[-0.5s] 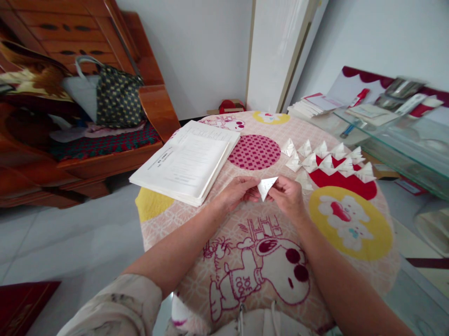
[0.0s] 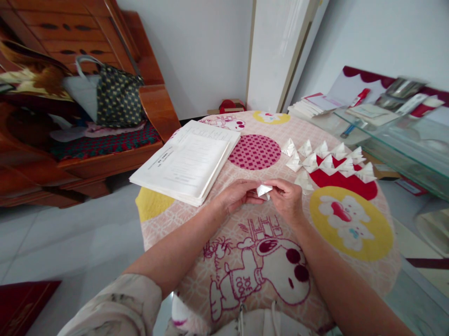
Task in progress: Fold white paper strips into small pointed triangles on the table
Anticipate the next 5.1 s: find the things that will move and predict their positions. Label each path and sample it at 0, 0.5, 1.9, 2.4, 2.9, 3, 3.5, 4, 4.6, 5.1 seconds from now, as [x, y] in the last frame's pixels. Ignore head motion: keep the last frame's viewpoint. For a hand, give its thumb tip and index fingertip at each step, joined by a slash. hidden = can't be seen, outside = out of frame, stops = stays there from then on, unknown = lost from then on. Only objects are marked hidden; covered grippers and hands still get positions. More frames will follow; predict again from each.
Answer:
small folded white paper: [264, 189] [263, 191] [260, 194] [257, 189] [258, 185] [258, 184] [258, 185] [252, 194] [260, 181] [261, 183]
left hand: [262, 184]/[265, 188] [261, 186]/[265, 188] [265, 185]/[261, 195] [258, 180]/[255, 192] [266, 184]/[261, 190] [265, 182]/[259, 189] [259, 173]/[258, 186] [264, 182]/[253, 190] [265, 180]/[259, 191] [261, 176]/[253, 194]
right hand: [269, 187]/[262, 187] [269, 186]/[266, 184] [264, 184]/[266, 193] [259, 190]/[261, 201] [261, 189]/[265, 199] [261, 188]/[265, 200] [263, 188]/[265, 200] [257, 194]/[262, 206] [264, 187]/[267, 198] [263, 187]/[266, 198]

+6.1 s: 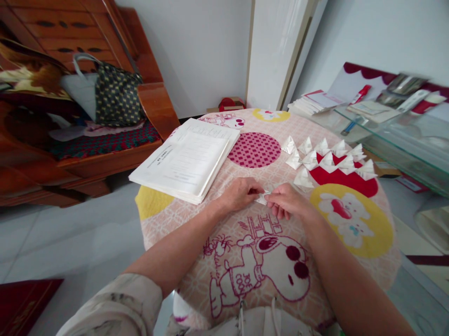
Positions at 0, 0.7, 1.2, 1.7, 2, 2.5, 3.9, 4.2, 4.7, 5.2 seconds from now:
small folded white paper: [263, 198] [264, 199] [263, 196] [261, 196] [260, 196] [262, 197] [266, 191] [265, 194] [269, 189] [269, 187]
left hand: [257, 196]/[264, 195] [259, 202]/[263, 195] [256, 198]/[257, 201] [252, 194]/[251, 198] [250, 193]/[249, 196] [258, 192]/[254, 192] [263, 186]/[257, 186] [266, 188]/[258, 189] [267, 189]/[260, 195] [262, 189]/[258, 193]
right hand: [263, 198]/[270, 206] [271, 200]/[266, 198] [272, 197]/[266, 200] [270, 193]/[271, 199] [268, 191]/[269, 197] [267, 191]/[270, 197] [270, 186]/[271, 191] [266, 187]/[267, 195] [269, 184]/[272, 193] [269, 183]/[271, 190]

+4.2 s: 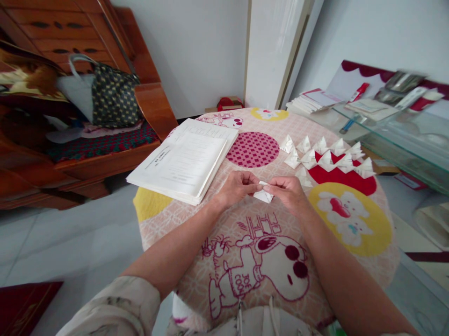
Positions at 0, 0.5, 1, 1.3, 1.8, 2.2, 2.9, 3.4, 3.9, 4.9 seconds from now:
small folded white paper: [264, 194] [267, 188] [267, 187] [267, 187] [268, 187] [263, 191] [263, 196] [264, 179] [260, 185] [259, 197]
left hand: [265, 188]/[256, 189] [265, 189]/[258, 195] [261, 189]/[257, 193] [260, 182]/[260, 189] [265, 184]/[261, 190] [263, 190]/[260, 194] [264, 189]/[260, 191] [260, 180]/[255, 182] [253, 186]/[254, 185] [250, 201]/[251, 203]
right hand: [264, 187]/[266, 194] [267, 184]/[270, 193] [267, 183]/[270, 190] [268, 182]/[270, 190] [267, 182]/[270, 191] [262, 184]/[265, 194] [261, 189]/[266, 198] [262, 185]/[262, 188] [263, 190]/[266, 195] [264, 202]/[267, 209]

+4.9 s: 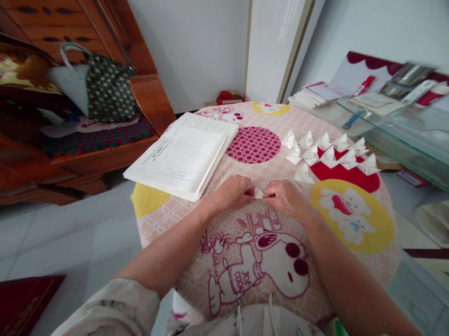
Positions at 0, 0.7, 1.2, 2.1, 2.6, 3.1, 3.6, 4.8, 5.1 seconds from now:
small folded white paper: [259, 193] [258, 192] [258, 193] [259, 185] [258, 185] [260, 184] stops
left hand: [250, 197]/[251, 200] [251, 191]/[246, 196] [250, 191]/[247, 194] [257, 185]/[249, 189] [258, 185]/[253, 187] [261, 184]/[254, 184] [261, 183]/[254, 183] stops
right hand: [264, 199]/[267, 206] [263, 193]/[267, 201] [264, 193]/[266, 199] [265, 181]/[267, 191] [266, 181]/[268, 192] [267, 180]/[270, 191] [266, 178]/[267, 190] [270, 175]/[268, 186] [268, 179]/[269, 189]

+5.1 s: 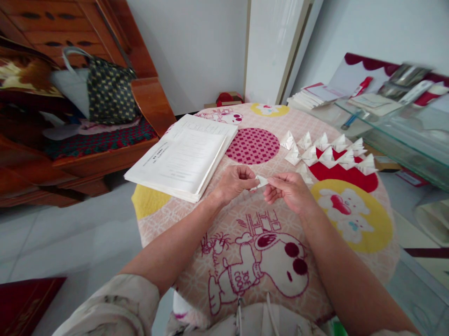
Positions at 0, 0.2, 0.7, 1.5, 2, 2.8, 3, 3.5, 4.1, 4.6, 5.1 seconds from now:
small folded white paper: [260, 182] [261, 182] [259, 181] [265, 188] [264, 191] [264, 182] [262, 182] [264, 182] [262, 180] [259, 175] [258, 179]
left hand: [261, 182]/[252, 182] [261, 183]/[253, 181] [260, 181]/[252, 181] [261, 197]/[259, 199] [259, 203]/[255, 203] [263, 189]/[260, 194] [263, 189]/[259, 195] [267, 189]/[259, 195] [267, 181]/[256, 194] [256, 166]/[255, 176] [258, 171]/[253, 178]
right hand: [267, 179]/[268, 189] [266, 180]/[267, 190] [266, 178]/[268, 190] [267, 186]/[268, 192] [264, 189]/[268, 194] [266, 183]/[269, 188] [263, 184]/[267, 190] [266, 186]/[273, 195] [266, 180]/[269, 193] [262, 181]/[262, 185] [264, 178]/[259, 178]

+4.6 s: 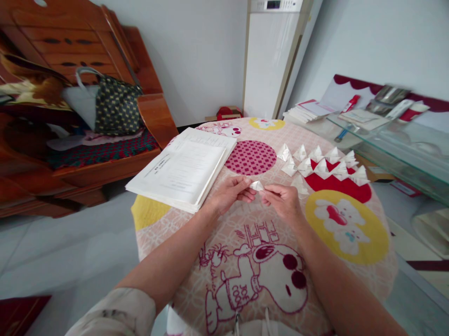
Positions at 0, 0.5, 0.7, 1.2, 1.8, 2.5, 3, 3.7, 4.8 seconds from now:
small folded white paper: [257, 187] [256, 190] [256, 190] [259, 192] [257, 193] [256, 198] stops
left hand: [254, 178]/[253, 187] [255, 183]/[251, 189] [255, 184]/[252, 189] [257, 188]/[252, 183] [258, 198]/[257, 188] [252, 203]/[256, 193] [253, 197]/[253, 196] [250, 195]/[252, 197] [249, 195]/[248, 195]
right hand: [260, 192]/[260, 196] [262, 189]/[257, 189] [262, 189]/[257, 187] [265, 188]/[258, 188] [264, 188]/[259, 185] [266, 192]/[261, 189] [260, 195]/[257, 201] stops

